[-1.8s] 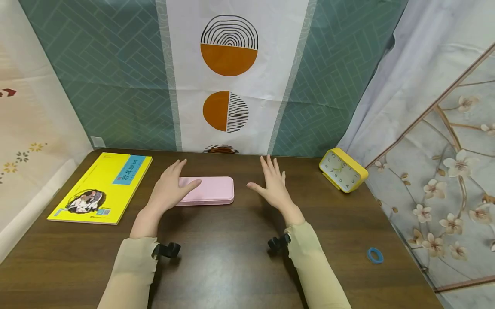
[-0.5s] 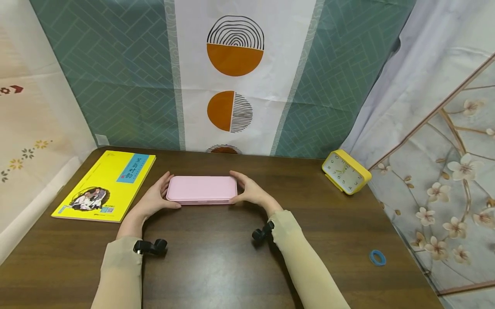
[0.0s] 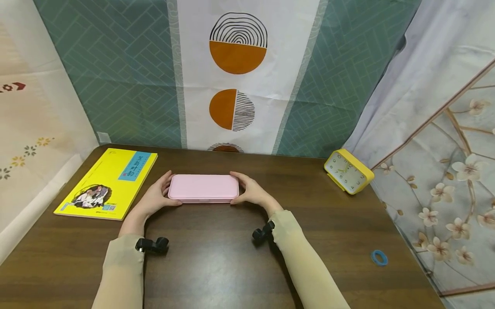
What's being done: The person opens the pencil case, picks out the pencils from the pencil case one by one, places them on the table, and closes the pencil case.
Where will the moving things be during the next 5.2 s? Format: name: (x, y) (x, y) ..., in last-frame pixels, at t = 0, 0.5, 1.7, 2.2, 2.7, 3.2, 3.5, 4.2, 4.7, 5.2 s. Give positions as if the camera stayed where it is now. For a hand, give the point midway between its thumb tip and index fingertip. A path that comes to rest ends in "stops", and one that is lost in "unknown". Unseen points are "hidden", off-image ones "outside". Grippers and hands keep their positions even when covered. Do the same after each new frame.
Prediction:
pink pencil case: (203, 188) (203, 188) (204, 188) (203, 188) (203, 188) (203, 188) (202, 188) (204, 183) (205, 178) (205, 178)
right hand: (228, 188) (227, 189) (228, 188) (228, 186) (230, 188) (228, 190) (229, 187) (232, 162) (233, 151) (232, 155)

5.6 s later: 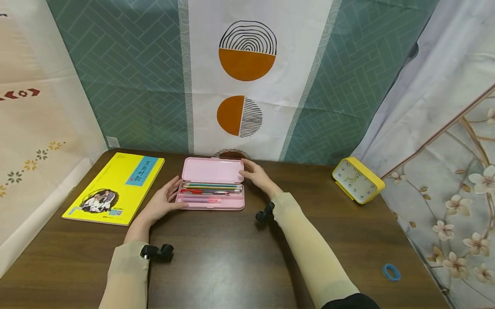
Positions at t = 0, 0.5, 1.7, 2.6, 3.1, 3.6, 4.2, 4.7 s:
yellow pencil: (212, 185) (212, 185) (212, 185) (212, 185) (212, 185) (211, 184) (211, 184) (222, 177)
right hand: (238, 165) (238, 164) (229, 175) (227, 186) (227, 188) (226, 188) (226, 186) (240, 176)

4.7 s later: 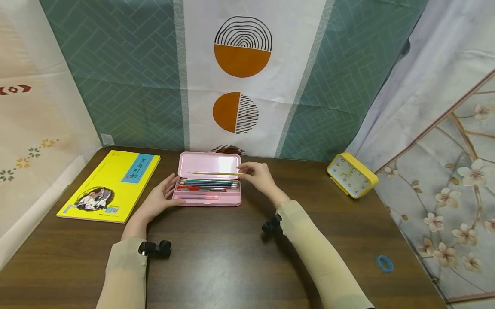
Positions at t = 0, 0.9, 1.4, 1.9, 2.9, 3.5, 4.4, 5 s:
yellow pencil: (219, 173) (275, 176) (279, 183) (279, 186) stops
right hand: (236, 172) (289, 177) (291, 183) (290, 186) (283, 175) (253, 165) (223, 181) (223, 186)

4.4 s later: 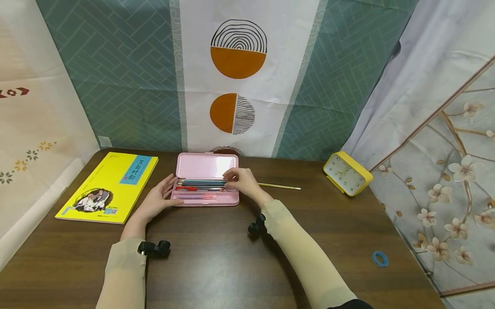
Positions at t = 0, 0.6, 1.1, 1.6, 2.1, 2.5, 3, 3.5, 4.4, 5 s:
black pencil: hidden hidden hidden (206, 183) (206, 183) (208, 182) (216, 181) (246, 177) (275, 186) (276, 190)
right hand: (221, 181) (221, 186) (221, 186) (221, 185) (222, 183) (226, 181) (237, 178) (262, 177) (290, 187) (291, 191)

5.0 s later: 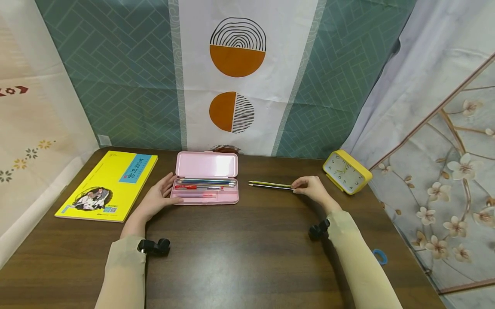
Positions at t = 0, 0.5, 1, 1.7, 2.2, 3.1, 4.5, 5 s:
right hand: (290, 189) (290, 191) (290, 191) (290, 190) (281, 178) (232, 168) (220, 182) (220, 182)

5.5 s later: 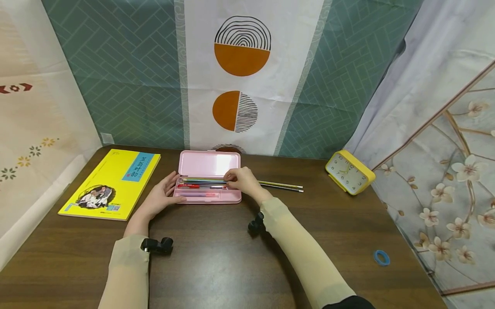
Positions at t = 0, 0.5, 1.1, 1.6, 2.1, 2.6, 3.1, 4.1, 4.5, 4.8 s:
dark blue pencil: (207, 181) (207, 180) (214, 172) (236, 160) (259, 167) (271, 181) (275, 188) (276, 191) stops
right hand: (223, 182) (224, 180) (232, 171) (256, 162) (278, 170) (287, 183) (290, 190) (292, 194) (291, 192) (284, 183)

